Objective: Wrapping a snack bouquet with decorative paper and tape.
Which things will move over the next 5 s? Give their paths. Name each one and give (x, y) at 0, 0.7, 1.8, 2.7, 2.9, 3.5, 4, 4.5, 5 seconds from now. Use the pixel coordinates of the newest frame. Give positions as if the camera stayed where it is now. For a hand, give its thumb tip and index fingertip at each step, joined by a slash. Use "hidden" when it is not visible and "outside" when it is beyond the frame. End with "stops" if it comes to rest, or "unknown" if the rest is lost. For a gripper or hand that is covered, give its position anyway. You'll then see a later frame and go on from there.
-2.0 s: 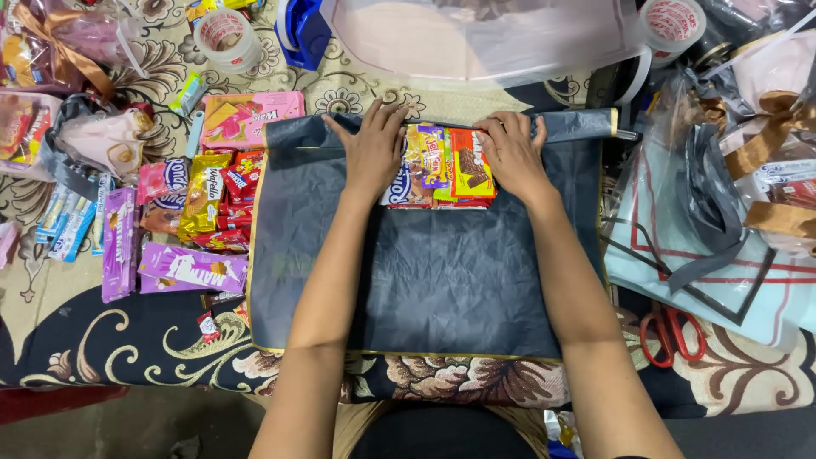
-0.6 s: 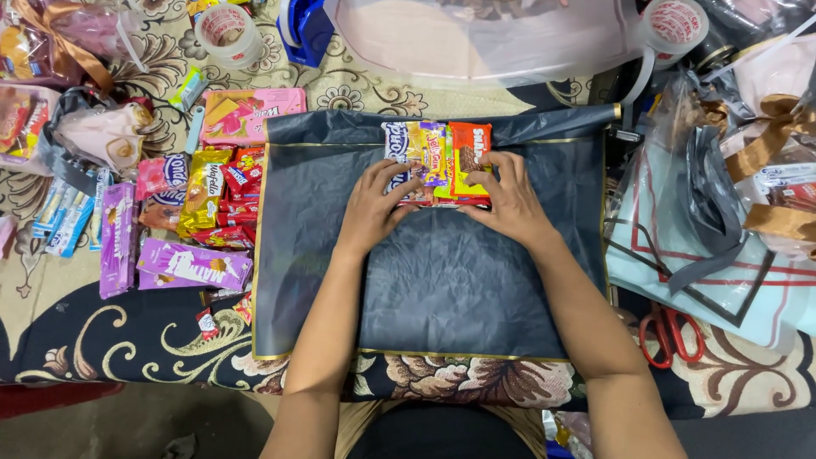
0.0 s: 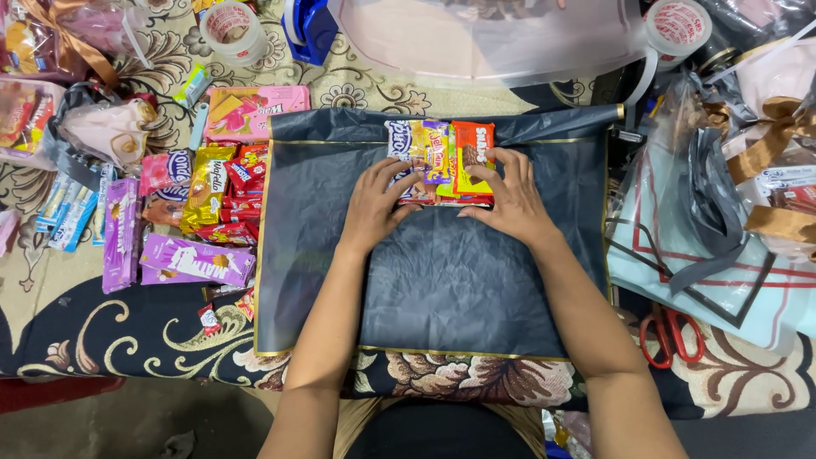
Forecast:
left hand: (419, 207)/(422, 176) (416, 206)/(413, 175) (422, 214)/(413, 175) (422, 205)/(433, 184) (423, 203)/(433, 182) (396, 225)/(392, 218) (431, 261)/(416, 221) (387, 250)/(375, 214) (384, 250)/(374, 216)
right hand: (464, 213)/(469, 170) (466, 207)/(468, 169) (461, 215)/(469, 168) (424, 132)/(426, 120) (425, 131)/(425, 118) (488, 210)/(493, 204) (437, 264)/(444, 225) (492, 255)/(512, 215) (530, 245)/(554, 205)

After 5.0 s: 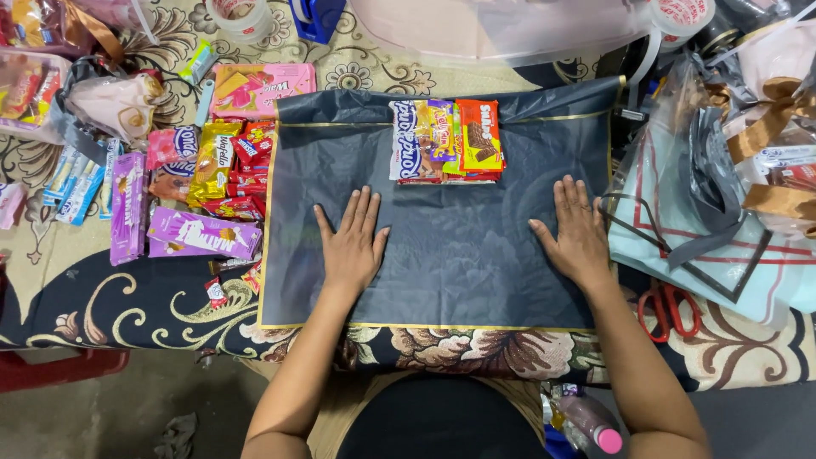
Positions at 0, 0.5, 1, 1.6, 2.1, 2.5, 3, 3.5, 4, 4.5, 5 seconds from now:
dark grey wrapping paper with gold border: (440, 210) (441, 211) (443, 210) (443, 208) (442, 206) (442, 197) (440, 189) (438, 187) (440, 178) stops
left hand: (388, 226)/(379, 193) (327, 230)/(339, 224) (270, 252)/(299, 237) (267, 270)/(298, 246) (262, 238)/(269, 229) (261, 227)/(271, 216) (290, 253)/(279, 227) (246, 249)/(250, 243) (261, 228)/(252, 240) (267, 221)/(257, 227) (272, 220)/(256, 204)
right hand: (532, 223)/(556, 184) (571, 217)/(565, 195) (626, 254)/(591, 229) (623, 268)/(588, 258) (614, 264)/(604, 260) (630, 243)/(618, 241) (633, 234)/(627, 232) (621, 246)/(615, 245) (618, 240)/(625, 246) (600, 230)/(609, 244) (598, 225)/(609, 246)

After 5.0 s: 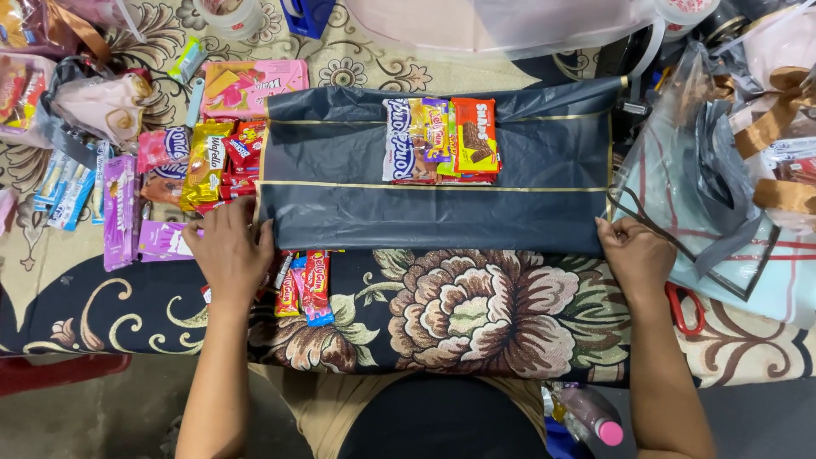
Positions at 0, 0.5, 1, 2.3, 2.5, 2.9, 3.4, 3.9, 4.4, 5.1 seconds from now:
left hand: (268, 221)/(251, 206) (442, 263)/(436, 206) (452, 259)/(439, 204) (442, 266)/(428, 208) (437, 268)/(424, 207) (434, 247)/(420, 201) (383, 199)/(376, 187) (379, 196)/(372, 195) (415, 226)/(408, 211) (420, 232)/(423, 208)
right hand: (601, 220)/(612, 241) (601, 221)/(615, 246) (591, 222)/(632, 228) (448, 257)/(459, 210) (454, 259)/(470, 208) (454, 259)/(476, 206) (454, 258)/(476, 205) (455, 256)/(476, 205) (456, 251)/(476, 205) (467, 228)/(476, 203)

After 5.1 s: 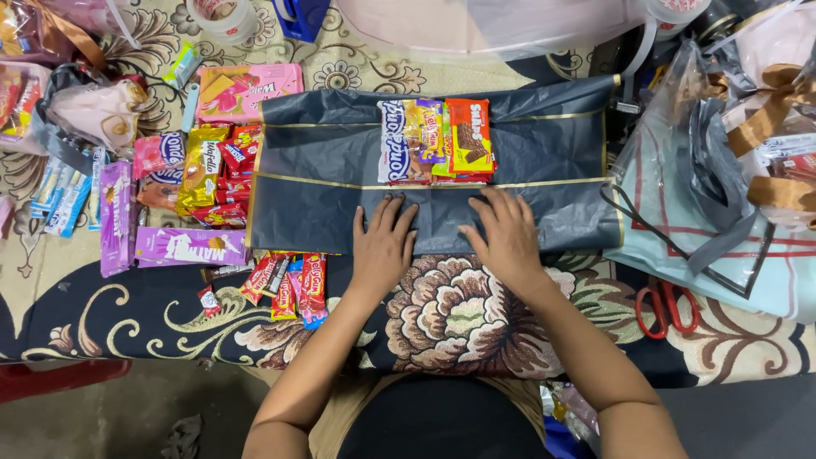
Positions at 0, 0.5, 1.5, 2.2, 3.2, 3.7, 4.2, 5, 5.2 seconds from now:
dark grey wrapping paper with gold border: (432, 173) (434, 173) (432, 166) (432, 155) stops
left hand: (414, 231)/(417, 207) (425, 264)/(420, 213) (369, 228)/(375, 216) (366, 194)/(359, 193) (367, 190)/(349, 173) (493, 233)/(487, 193) (499, 243)/(486, 194) stops
right hand: (461, 227)/(470, 202) (450, 260)/(457, 207) (497, 237)/(494, 220) (507, 185)/(527, 204) (500, 190)/(517, 200) (499, 189)/(516, 200) (606, 148)/(604, 159) (612, 171)/(622, 205) (599, 175)/(619, 201)

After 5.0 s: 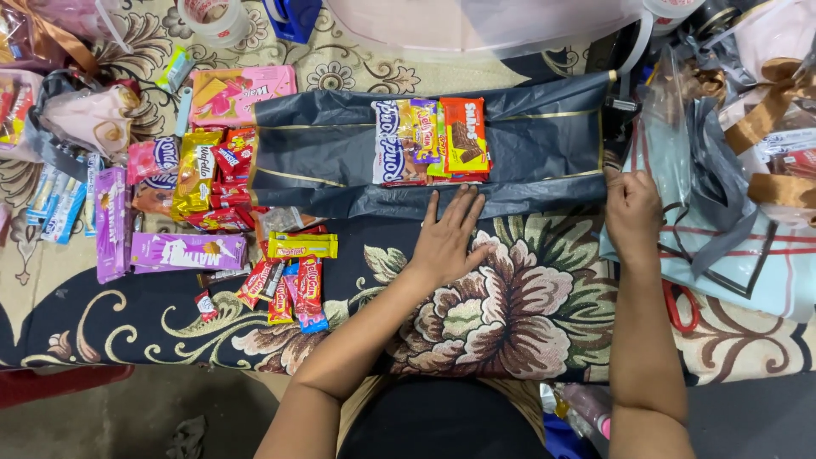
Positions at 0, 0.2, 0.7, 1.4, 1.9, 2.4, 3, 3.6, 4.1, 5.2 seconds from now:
left hand: (497, 247)/(483, 196) (497, 248)/(484, 197) (497, 249)/(484, 197) (496, 249)/(483, 196) (450, 227)/(455, 214) (382, 203)/(376, 189) (379, 197)/(377, 197) (426, 229)/(420, 201) (423, 229)/(419, 201) (298, 199)/(281, 178)
right hand: (610, 169)/(621, 204) (597, 174)/(618, 200) (618, 184)/(653, 183) (558, 194)/(567, 191) (473, 214)/(477, 199) (484, 195)/(490, 187) (485, 191)/(490, 190) (487, 189)/(490, 190) (436, 214)/(438, 193) (407, 218)/(409, 194)

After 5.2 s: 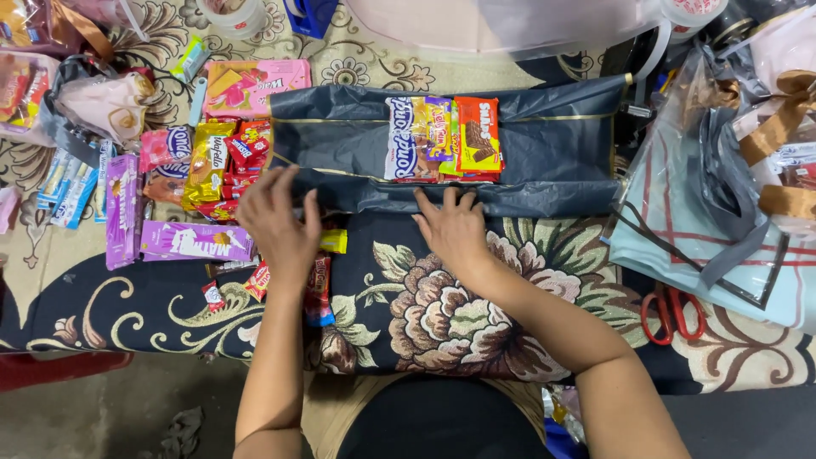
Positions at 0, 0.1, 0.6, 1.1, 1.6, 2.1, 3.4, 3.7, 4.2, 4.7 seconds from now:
left hand: (312, 192)/(296, 170) (289, 187)/(250, 164) (257, 184)/(255, 200) (289, 200)/(259, 172) (277, 185)/(253, 181) (401, 221)/(404, 200) (391, 226)/(399, 190) (387, 220)/(396, 188) (398, 202)/(392, 193) (399, 178)/(384, 179)
right hand: (417, 216)/(420, 192) (414, 213)/(416, 189) (409, 215)/(403, 186) (409, 218)/(405, 186) (407, 221)/(404, 187) (407, 221)/(407, 186) (473, 224)/(491, 188) (472, 222)/(479, 193) (490, 197)/(493, 202) (485, 173)/(502, 176)

